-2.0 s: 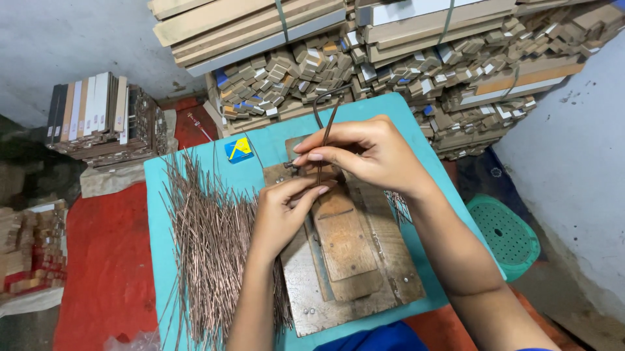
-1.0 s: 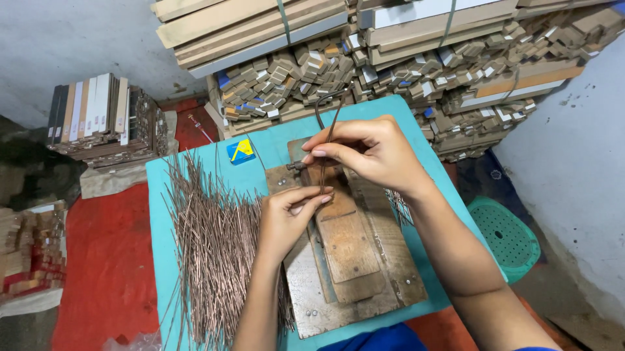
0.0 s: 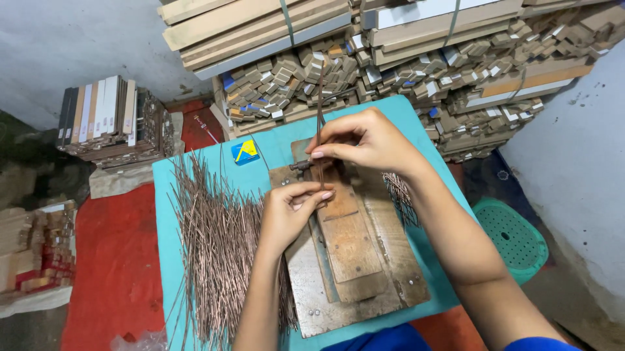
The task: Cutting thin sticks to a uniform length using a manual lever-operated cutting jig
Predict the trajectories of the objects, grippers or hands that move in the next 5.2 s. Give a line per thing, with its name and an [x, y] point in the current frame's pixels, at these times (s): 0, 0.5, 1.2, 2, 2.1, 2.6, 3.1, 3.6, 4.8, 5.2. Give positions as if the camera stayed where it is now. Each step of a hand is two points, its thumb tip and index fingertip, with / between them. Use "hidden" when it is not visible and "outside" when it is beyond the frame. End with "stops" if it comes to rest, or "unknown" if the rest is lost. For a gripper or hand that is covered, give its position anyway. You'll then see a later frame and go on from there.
bent metal jig lever: [320, 111] [320, 111] [320, 111] [320, 111] [320, 111] [320, 111] [320, 111] [320, 111] [408, 175] [412, 263]
small bunch of thin copper-colored sticks: [319, 135] [319, 72] [311, 91] [305, 102] [305, 105] [307, 123] [310, 131] [320, 172] stops
left hand: [327, 195]/[329, 184] [311, 198]/[315, 180] [306, 202]/[313, 183] [318, 204]/[317, 171] [320, 205]/[320, 172] [324, 220]/[330, 192] [331, 226]/[336, 197] [338, 227]/[336, 191] [343, 239]/[338, 196] [343, 239]/[339, 195]
right hand: [309, 153]/[309, 147] [317, 89]/[317, 92] [314, 97]/[317, 101] [308, 118]/[312, 122] [308, 125]/[309, 129] [311, 145]/[310, 148] [313, 151]/[320, 152] [326, 112]/[338, 133] [370, 176]/[375, 142] [376, 249]/[391, 230]

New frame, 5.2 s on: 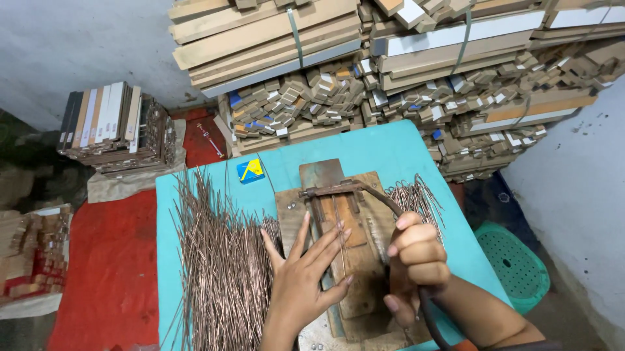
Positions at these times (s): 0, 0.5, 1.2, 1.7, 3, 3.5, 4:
bent metal jig lever: [428, 312] [346, 52] [325, 135] stops
small bunch of thin copper-colored sticks: [338, 216] [338, 216] [338, 216] [328, 205] hidden hidden hidden
left hand: [353, 277]/[350, 231] [357, 276]/[349, 227] [352, 277]/[345, 226] [354, 278]/[343, 226] [275, 286]/[260, 252] [262, 295]/[236, 265] [247, 288]/[244, 280]
right hand: [393, 299]/[408, 279] [344, 87]/[365, 42] [329, 177]/[317, 175] [328, 182]/[325, 181] [399, 173]/[393, 166] [410, 220]/[401, 215] [407, 238]/[399, 233]

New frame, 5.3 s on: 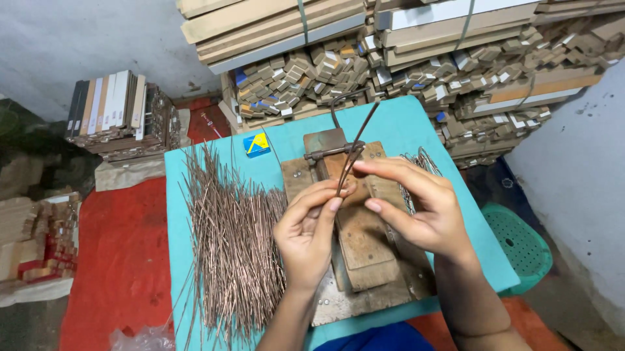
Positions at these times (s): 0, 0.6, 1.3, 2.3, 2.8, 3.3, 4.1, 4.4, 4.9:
bent metal jig lever: [332, 109] [332, 109] [332, 109] [332, 109] [332, 109] [332, 109] [332, 109] [332, 109] [336, 47]
small bunch of thin copper-colored sticks: [351, 158] [380, 163] [376, 177] [378, 148] [356, 67] [334, 102] [343, 136] [362, 172] [362, 172]
left hand: [336, 198]/[340, 194] [353, 191]/[351, 185] [355, 202]/[354, 199] [354, 199]/[356, 184] [349, 225]/[351, 202] [348, 224]/[349, 194] [358, 228]/[361, 195] [361, 226]/[363, 193] [363, 234]/[363, 192]
right hand: [367, 203]/[361, 169] [358, 181]/[352, 174] [358, 193]/[352, 188] [360, 162]/[359, 155] [351, 68]/[349, 63] [330, 104]/[326, 102] [337, 139]/[334, 138] [349, 100]/[358, 110] [351, 54]/[336, 67]

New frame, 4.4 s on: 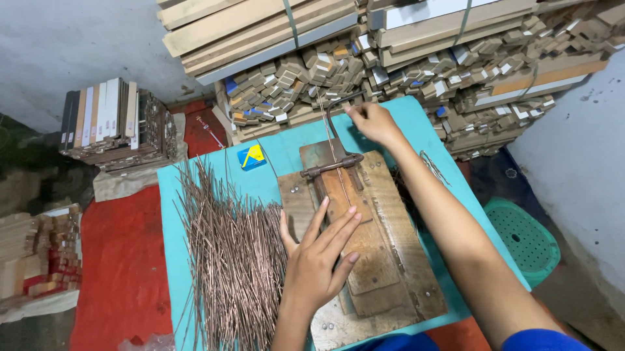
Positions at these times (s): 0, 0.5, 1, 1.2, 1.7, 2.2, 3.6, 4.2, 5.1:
bent metal jig lever: [328, 116] [326, 52] [388, 62] [441, 212] [444, 244] [363, 38] [332, 116] stops
small bunch of thin copper-colored sticks: [334, 156] [334, 156] [334, 156] [334, 156] [334, 156] [334, 156] [341, 205] [337, 187] [425, 189]
left hand: [358, 251]/[359, 214] [361, 255]/[359, 212] [364, 255]/[302, 198] [365, 256]/[316, 196] [366, 257]/[372, 215] [363, 256]/[374, 215] [353, 256]/[324, 213] [344, 262]/[328, 225] [345, 264]/[340, 225]
right hand: [342, 107]/[352, 115] [341, 61]/[326, 73] [355, 129]/[383, 63] [382, 206]/[416, 163] [386, 219]/[426, 196] [351, 87]/[375, 46] [322, 188]/[354, 196] [329, 152]/[344, 154] [418, 175]/[425, 193]

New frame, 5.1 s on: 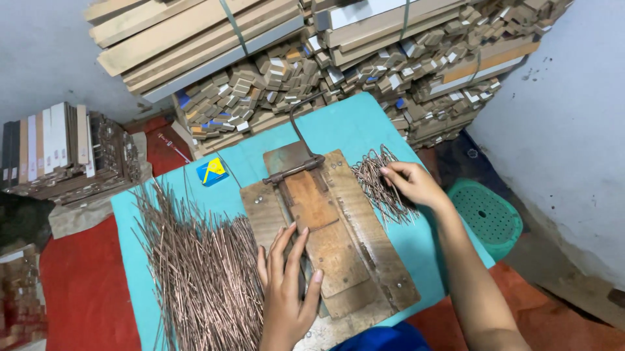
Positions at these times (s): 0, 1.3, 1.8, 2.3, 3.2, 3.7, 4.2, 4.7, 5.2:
small bunch of thin copper-colored sticks: hidden hidden hidden hidden hidden hidden [214, 268] [208, 255] [187, 252]
left hand: [317, 271]/[308, 232] [307, 260]/[290, 224] [306, 259]/[291, 224] [305, 262]/[292, 228] [257, 268]/[211, 249] [232, 290]/[205, 261] [223, 286]/[211, 272] [213, 267]/[202, 264] [191, 264]/[181, 255]
right hand: [382, 170]/[391, 186] [362, 175]/[364, 151] [364, 174]/[365, 153] [367, 175]/[366, 155] [377, 173]/[379, 157] stops

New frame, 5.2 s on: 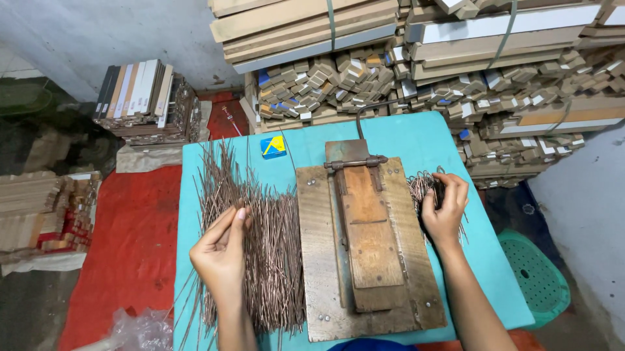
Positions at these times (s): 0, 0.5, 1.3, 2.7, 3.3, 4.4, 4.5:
small bunch of thin copper-colored sticks: [242, 206] [237, 202] [301, 195] [351, 184] [351, 177] [345, 189] [346, 187]
left hand: [243, 217]/[236, 207] [238, 214]/[236, 208] [308, 200]/[305, 195] [339, 222]/[341, 211] [338, 226]/[343, 212] [340, 232]/[345, 219] [340, 233]/[345, 221]
right hand: [433, 192]/[434, 176] [432, 192]/[433, 177] [431, 191]/[435, 175] [345, 200]/[345, 202] [347, 193]/[350, 185] [339, 202]/[337, 203] [340, 200]/[334, 199]

